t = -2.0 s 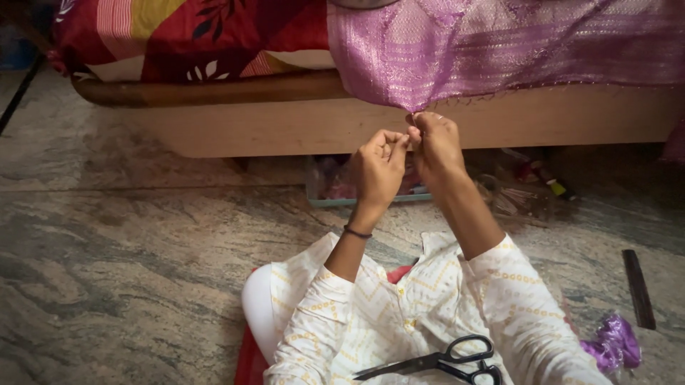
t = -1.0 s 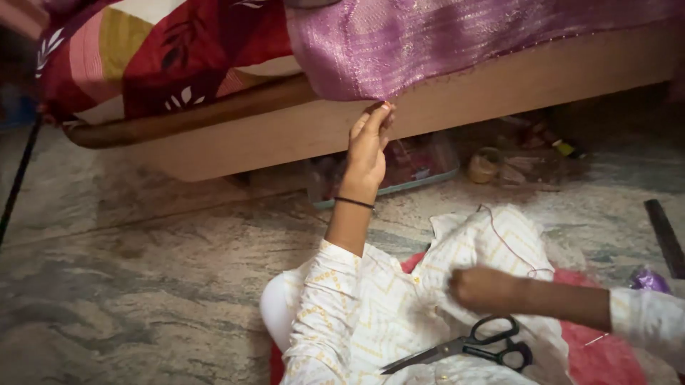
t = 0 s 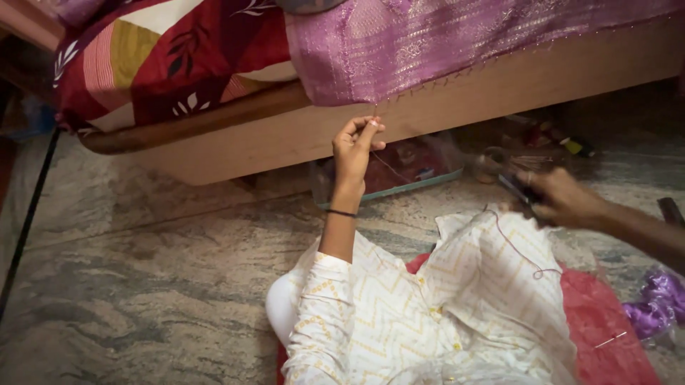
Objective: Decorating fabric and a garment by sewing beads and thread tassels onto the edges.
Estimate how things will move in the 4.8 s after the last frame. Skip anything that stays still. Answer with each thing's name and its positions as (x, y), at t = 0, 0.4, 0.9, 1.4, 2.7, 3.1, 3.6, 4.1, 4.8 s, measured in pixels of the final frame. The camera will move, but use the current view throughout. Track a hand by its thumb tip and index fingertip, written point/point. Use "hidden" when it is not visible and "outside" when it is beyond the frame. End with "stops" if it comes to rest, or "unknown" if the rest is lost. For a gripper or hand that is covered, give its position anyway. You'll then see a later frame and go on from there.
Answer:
black-handled scissors: (514, 184) (466, 141) (470, 138) (477, 272) (437, 337) stops
needle with pink thread: (514, 248) (513, 249) (513, 251) (379, 187) (492, 246) (474, 237) (482, 247) (459, 234) (440, 236)
left hand: (374, 120)/(379, 120) (373, 121)/(378, 121) (374, 121)/(378, 123) (371, 114)/(369, 118) (338, 125)/(337, 124) (376, 204)/(365, 191) (312, 216)/(309, 220) (280, 247)/(278, 238) (246, 250)/(245, 241)
right hand: (505, 214)/(514, 201) (496, 181)/(513, 162) (519, 171)/(513, 160) (500, 297)/(492, 278) (476, 306)/(476, 300) (480, 250)/(476, 246) (498, 246)/(491, 245) (471, 235)/(469, 230) (457, 236)/(453, 243)

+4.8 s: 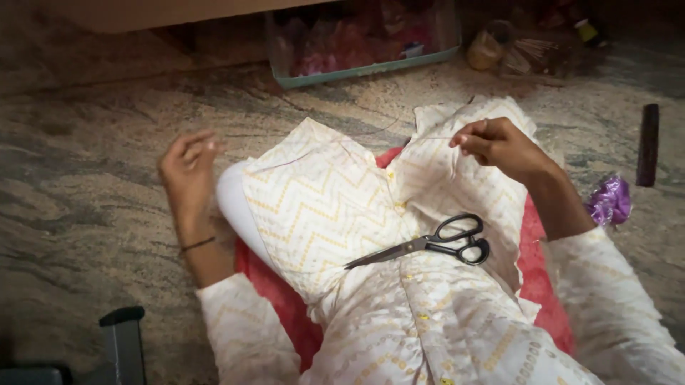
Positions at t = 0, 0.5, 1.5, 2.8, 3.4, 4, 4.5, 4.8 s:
needle with pink thread: (441, 138) (505, 104) (462, 111) (392, 64) (402, 58) (437, 7) (396, 6) outside
left hand: (211, 144)/(209, 132) (359, 173)/(358, 168) (410, 196)/(405, 194) (377, 63)/(393, 60) (394, 65)/(395, 57) (365, 5)/outside outside outside
right hand: (460, 139)/(454, 147) (545, 104)/(538, 115) (471, 114)/(471, 112) (403, 74)/(402, 68) (411, 62)/(410, 45) outside outside outside

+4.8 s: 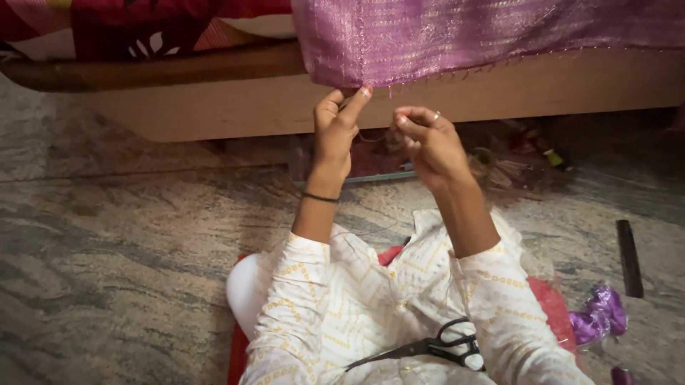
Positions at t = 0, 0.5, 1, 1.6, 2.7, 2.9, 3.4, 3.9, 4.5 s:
needle with pink thread: (387, 126) (379, 100) (378, 98) (377, 97) (376, 96) (377, 93) (375, 94) (376, 93) (380, 81)
right hand: (402, 119)/(400, 112) (384, 102)/(384, 95) (382, 103)/(382, 97) (381, 104)/(379, 96) (382, 103)/(382, 95) (383, 98)/(383, 98) (379, 99)/(377, 94) (383, 99)/(383, 92) (383, 81)/(389, 73)

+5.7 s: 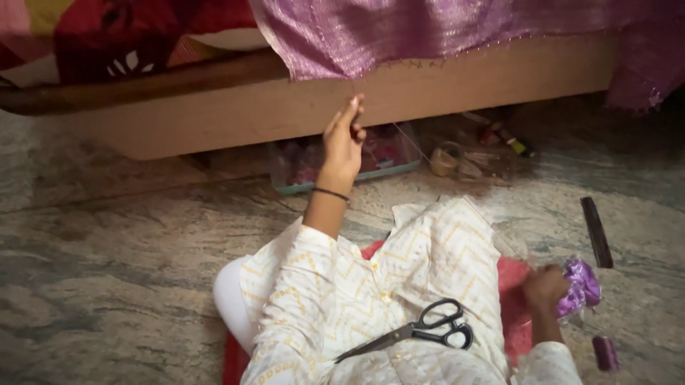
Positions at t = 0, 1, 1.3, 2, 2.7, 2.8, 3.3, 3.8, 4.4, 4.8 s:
needle with pink thread: (423, 153) (427, 172) (427, 180) (427, 205) (363, 170) (355, 169) (350, 167) (353, 174) (339, 154) (341, 163)
left hand: (353, 103)/(358, 98) (342, 87)/(349, 85) (334, 89)/(339, 87) (323, 107)/(323, 108) (345, 188)/(343, 187) (344, 190)/(341, 188) (341, 190)/(338, 187) (343, 187)/(341, 185) (308, 180)/(306, 181) (315, 181)/(313, 184)
right hand: (534, 269)/(544, 268) (610, 370)/(629, 377) unknown

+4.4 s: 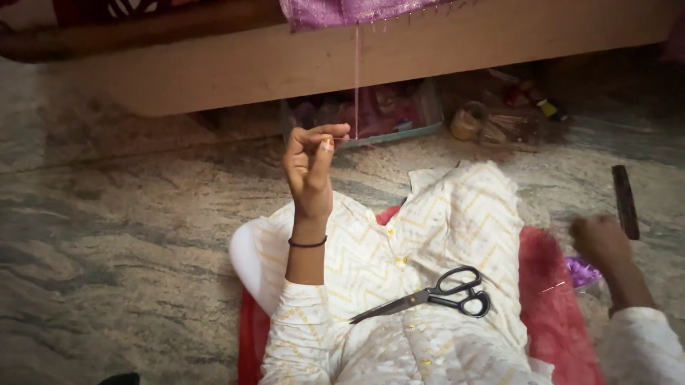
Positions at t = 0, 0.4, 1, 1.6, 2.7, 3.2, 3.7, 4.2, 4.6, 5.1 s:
needle with pink thread: (356, 118) (360, 126) (400, 202) (379, 139) (408, 184) (424, 198) (426, 201) (428, 202) (366, 60) (358, 49)
left hand: (327, 140)/(325, 141) (334, 142)/(332, 145) (360, 102)/(360, 101) (355, 60)/(357, 59) (359, 4)/(365, 32) (355, 24)/(360, 30) (361, 41)/(359, 34) (363, 38)/(366, 39) (354, 55)/(349, 46) (350, 50)/(346, 56)
right hand: (574, 231)/(572, 228) (451, 177)/(446, 165) (422, 230)/(410, 227) (398, 150)/(393, 139) (373, 48)/(365, 46) (369, 41)/(366, 40) (379, 30)/(378, 25) (376, 41)/(378, 30) (380, 56)/(380, 54) (389, 42)/(383, 47)

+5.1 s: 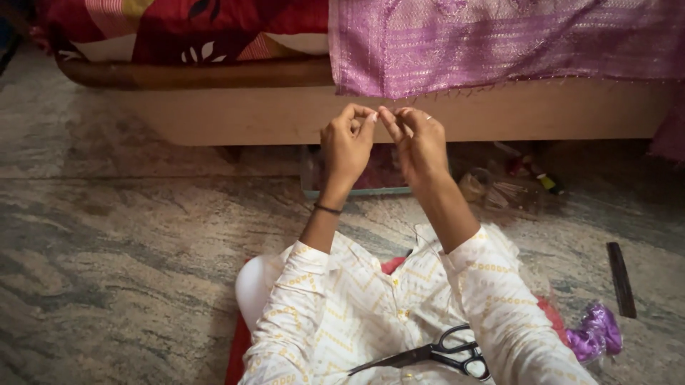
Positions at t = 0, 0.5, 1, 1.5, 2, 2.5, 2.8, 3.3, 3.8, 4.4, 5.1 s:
needle with pink thread: (380, 113) (384, 112) (391, 112) (395, 102) (398, 105) (402, 107) (400, 104) (389, 112) (373, 118) (371, 118) (387, 127)
left hand: (373, 113)/(369, 118) (380, 112)/(376, 110) (387, 111)/(385, 110) (389, 92)/(394, 110) (394, 89)/(390, 119) (397, 109)/(397, 103) (391, 105)/(392, 101) (381, 114)/(382, 109) (367, 121)/(366, 120) (366, 120)/(366, 121) (383, 130)/(383, 132)
right hand: (408, 111)/(403, 114) (407, 108)/(400, 112) (408, 108)/(404, 111) (396, 122)/(400, 116) (396, 125)/(390, 117) (409, 99)/(406, 100) (407, 107)/(407, 106) (395, 115)/(397, 111) (393, 116)/(394, 118) (400, 112)/(396, 115) (398, 110)/(393, 113)

